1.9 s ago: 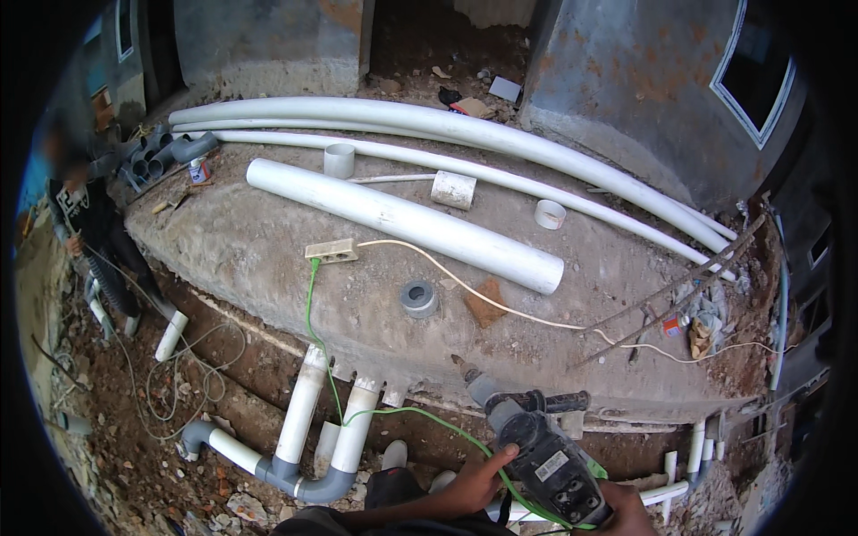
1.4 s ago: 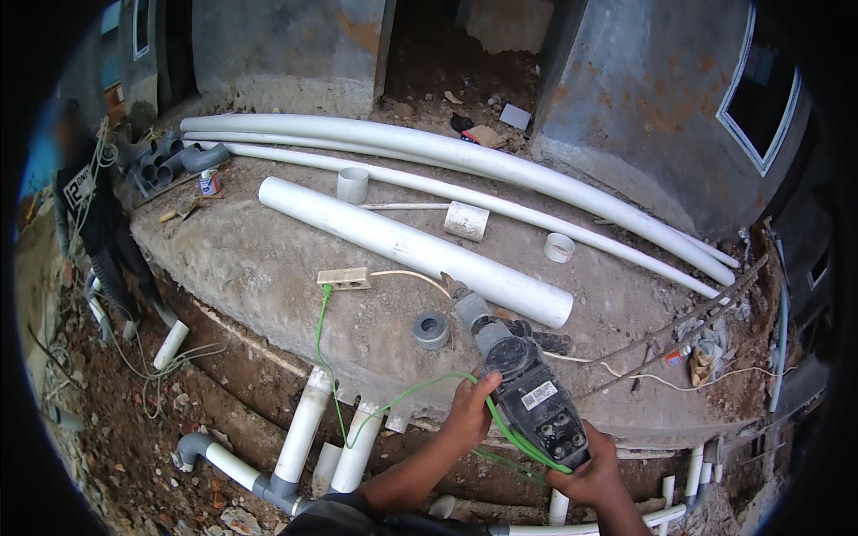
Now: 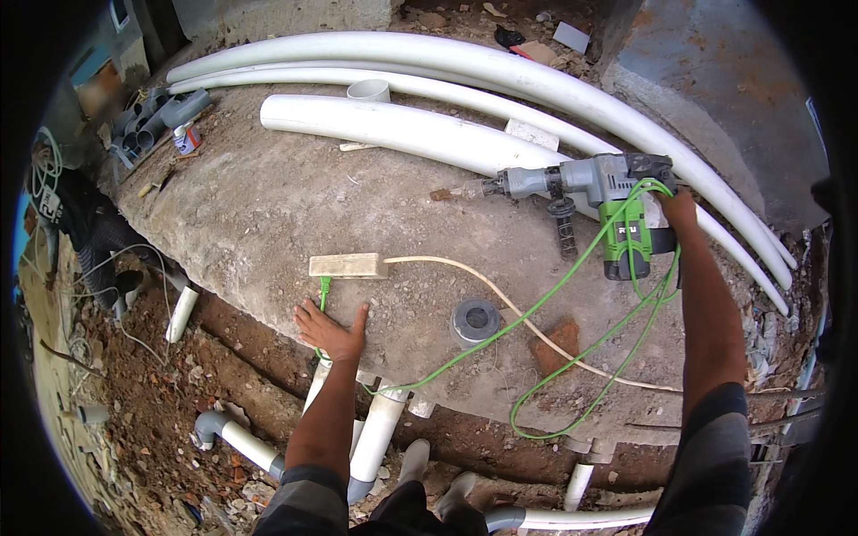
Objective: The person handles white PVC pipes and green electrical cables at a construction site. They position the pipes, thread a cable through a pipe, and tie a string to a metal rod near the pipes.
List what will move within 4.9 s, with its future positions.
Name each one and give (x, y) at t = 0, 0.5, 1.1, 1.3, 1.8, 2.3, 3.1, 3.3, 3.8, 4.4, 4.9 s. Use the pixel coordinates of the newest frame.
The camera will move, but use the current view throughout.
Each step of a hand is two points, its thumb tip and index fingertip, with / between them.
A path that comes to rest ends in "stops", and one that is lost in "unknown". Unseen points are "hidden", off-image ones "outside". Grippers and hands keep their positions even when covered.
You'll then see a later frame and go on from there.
green power cable: (536, 308) (530, 307) (420, 375) (421, 379) (403, 410) (464, 248) (448, 348) (428, 352) (452, 394) (570, 389) (577, 70)
grey PVC end cap: (476, 327) (476, 327) (511, 308) (594, 395) (540, 526) outside hidden hidden hidden outside outside
grey spool of white string: (476, 318) (476, 318) (530, 309) hidden hidden hidden hidden hidden hidden hidden hidden
thin white string: hidden hidden hidden hidden (524, 455) (508, 506) hidden hidden hidden hidden hidden
left hand: (364, 308)/(304, 301) (363, 309)/(309, 298) (359, 377)/(334, 362) (361, 364)/(348, 353) (325, 436)/(322, 445) (336, 74)/(355, 94) (486, 344)/(480, 344) (469, 414)/(449, 413) (475, 418)/(465, 413) (607, 431)/(597, 430) (571, 321)/(564, 307)
right hand: (652, 195)/(673, 188) (630, 275)/(641, 258) (512, 345)/(519, 324) (597, 451)/(598, 401) outside/(554, 520) outside unknown

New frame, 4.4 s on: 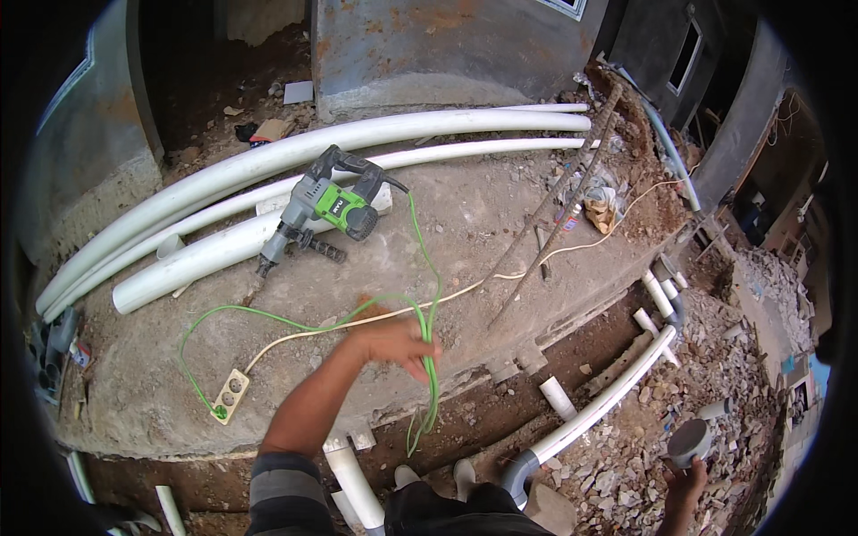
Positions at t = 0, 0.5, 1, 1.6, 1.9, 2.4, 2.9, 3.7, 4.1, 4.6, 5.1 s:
green power cable: (429, 342) (265, 141) (255, 307) stops
grey PVC end cap: (689, 442) (591, 416) (443, 409) (472, 490) (451, 466) (430, 482) outside outside (424, 526) (424, 385) (426, 269)
grey spool of white string: hidden hidden hidden (476, 486) (481, 497) (490, 517) outside (519, 520) (552, 451) (587, 432) (554, 441)
thin white string: hidden hidden (444, 478) outside outside (455, 525) hidden hidden hidden hidden hidden
left hand: (415, 338)/(417, 345) (302, 294)/(306, 290) (423, 482)/(454, 462) outside unknown
right hand: (700, 460)/(695, 452) (606, 436)/(599, 422) (493, 424)/(452, 403) (512, 498)/(483, 482) (497, 485)/(451, 477) (458, 500)/(437, 494) outside/(479, 519) (539, 527)/(497, 507) (580, 434)/(520, 429) (605, 424)/(579, 420) (568, 417)/(540, 425)

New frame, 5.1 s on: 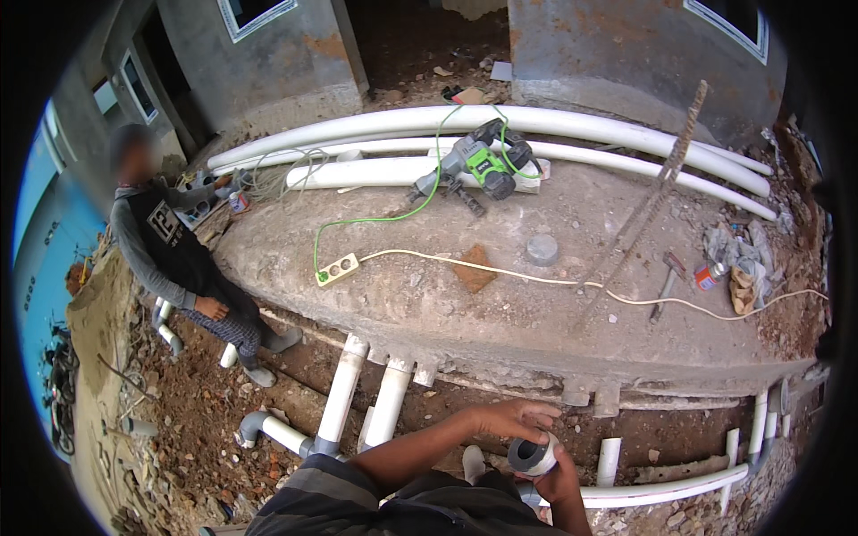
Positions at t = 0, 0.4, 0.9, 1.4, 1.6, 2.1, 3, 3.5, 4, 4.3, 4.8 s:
grey spool of white string: (531, 454) (398, 453) (264, 517) outside outside outside outside (201, 479) (156, 410) (144, 385) (131, 352)
thin white string: hidden (432, 449) (376, 449) (336, 513) (361, 502) (327, 473) (283, 426) (187, 397) (151, 391) (146, 363) (136, 314)
left hand: (544, 433)/(556, 410) (396, 459)/(396, 430) (269, 519)/(254, 501) outside outside/(274, 534) outside outside (196, 465)/(200, 469) (152, 395)/(157, 392) (144, 375)/(148, 377) (131, 343)/(134, 345)
right hand: (563, 445)/(539, 436) (446, 446)/(437, 451) (539, 334)/(539, 335) (610, 265)/(614, 270) (546, 284)/(558, 283) (456, 394)/(457, 397) (252, 369)/(253, 368) (188, 349)/(190, 349) (146, 388)/(149, 387) (148, 350)/(151, 351) (143, 284)/(144, 284)

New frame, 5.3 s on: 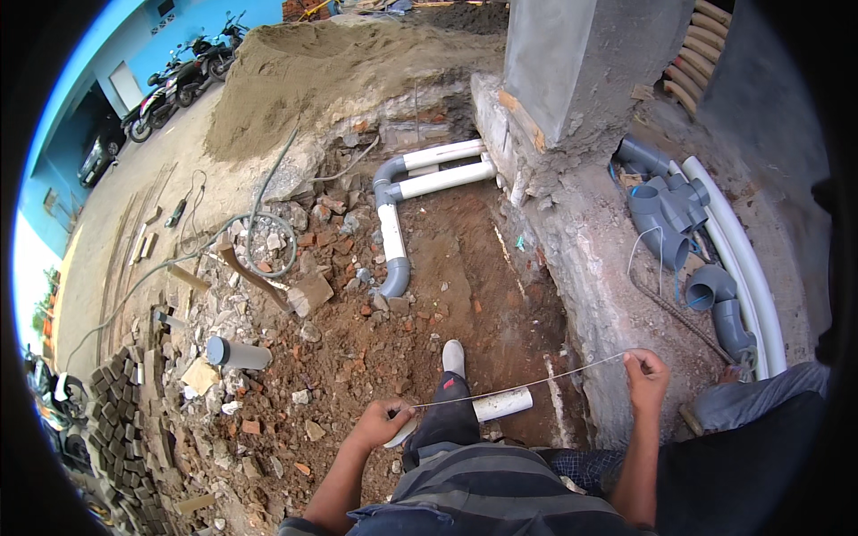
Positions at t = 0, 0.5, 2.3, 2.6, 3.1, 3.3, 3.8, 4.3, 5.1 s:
grey spool of white string: (398, 429) (379, 292) (411, 130) (409, 163) (407, 179) (403, 182) stops
thin white string: (520, 386) (487, 246) (441, 130) (442, 165) (433, 171) (424, 175) (425, 176) (431, 161) (433, 160)
left hand: (412, 413)/(411, 416) (387, 276)/(386, 287) (421, 132)/(418, 137) (420, 168)/(418, 170) (415, 185)/(414, 186) (409, 189)/(409, 190) (408, 190)/(409, 190) (414, 138)/(412, 139) (414, 133)/(414, 135)
right hand: (625, 356)/(624, 356) (582, 220)/(581, 223) (459, 127)/(461, 126) (451, 158)/(452, 158) (442, 155)/(442, 154) (435, 159)/(436, 159) (437, 160)/(438, 162) stops

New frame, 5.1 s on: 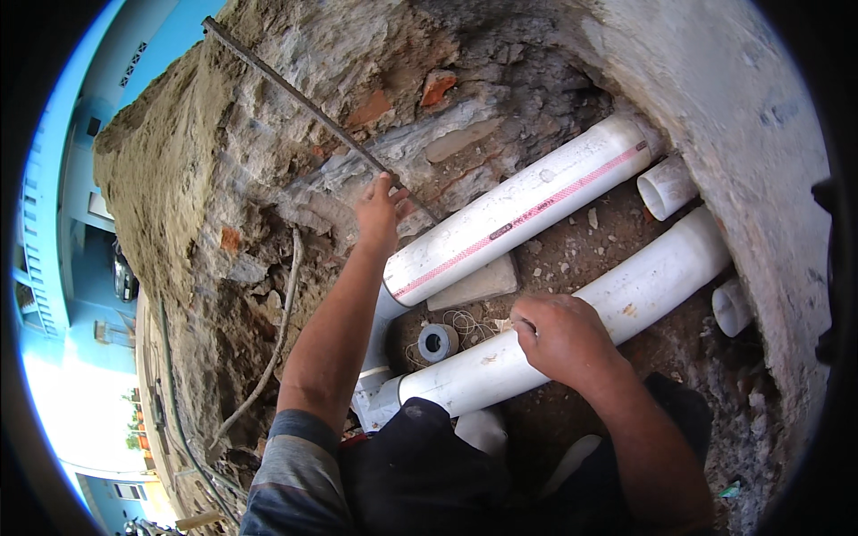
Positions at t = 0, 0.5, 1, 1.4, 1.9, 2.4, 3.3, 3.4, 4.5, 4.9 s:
thin white string: (485, 326) (491, 324) (533, 292) (453, 204) (392, 166) (413, 234) (421, 221) (420, 217) (404, 194) (405, 198)
left hand: (386, 175)/(392, 176) (385, 175)/(395, 175) (399, 175)/(405, 176) (386, 167)/(399, 171) (371, 174)/(378, 176) (416, 281)/(413, 284) (385, 189)/(397, 187) (387, 191)/(399, 188) (398, 196)/(409, 193) (394, 198)/(403, 195)
right hand: (523, 320)/(528, 324) (525, 316)/(528, 315) (530, 229)/(529, 226) (413, 157)/(415, 158) (408, 164)/(408, 161) (407, 200)/(401, 196) (422, 244)/(426, 238) (428, 239)/(432, 227) (403, 210)/(415, 205) (402, 205)/(414, 204)

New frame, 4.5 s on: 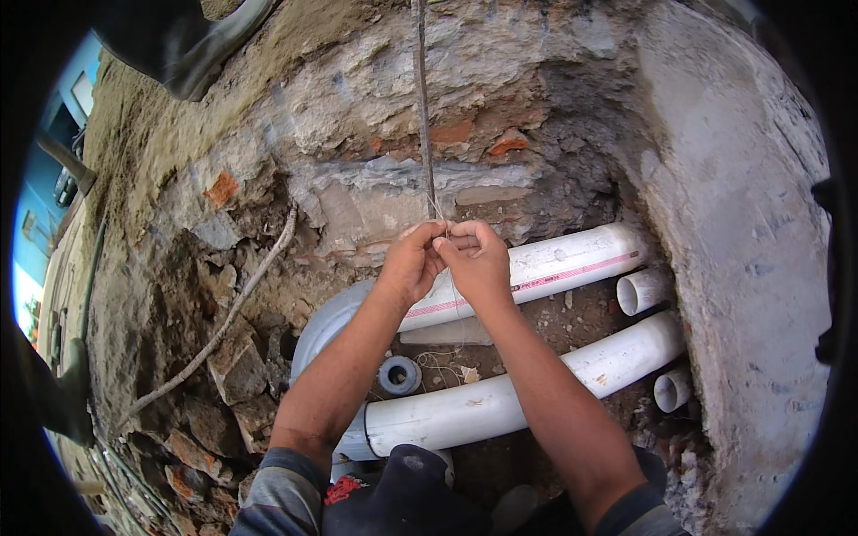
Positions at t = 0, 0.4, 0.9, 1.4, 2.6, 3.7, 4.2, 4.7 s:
thin white string: (442, 225) (438, 229) (447, 227) (451, 278) (471, 328) (449, 198) (433, 199) (436, 200)
left hand: (434, 225)/(444, 225) (426, 224)/(433, 224) (429, 225)/(439, 223) (431, 215)/(437, 208) (432, 206)/(437, 204) (432, 206)/(434, 209) (429, 206)/(435, 192) (418, 231)/(422, 227)
right hand: (441, 240)/(451, 239) (437, 234)/(446, 238) (452, 236)/(453, 246) (467, 345)/(468, 349) (519, 477)/(515, 473) (462, 199)/(464, 204) (440, 178)/(445, 181) (460, 195)/(460, 200)

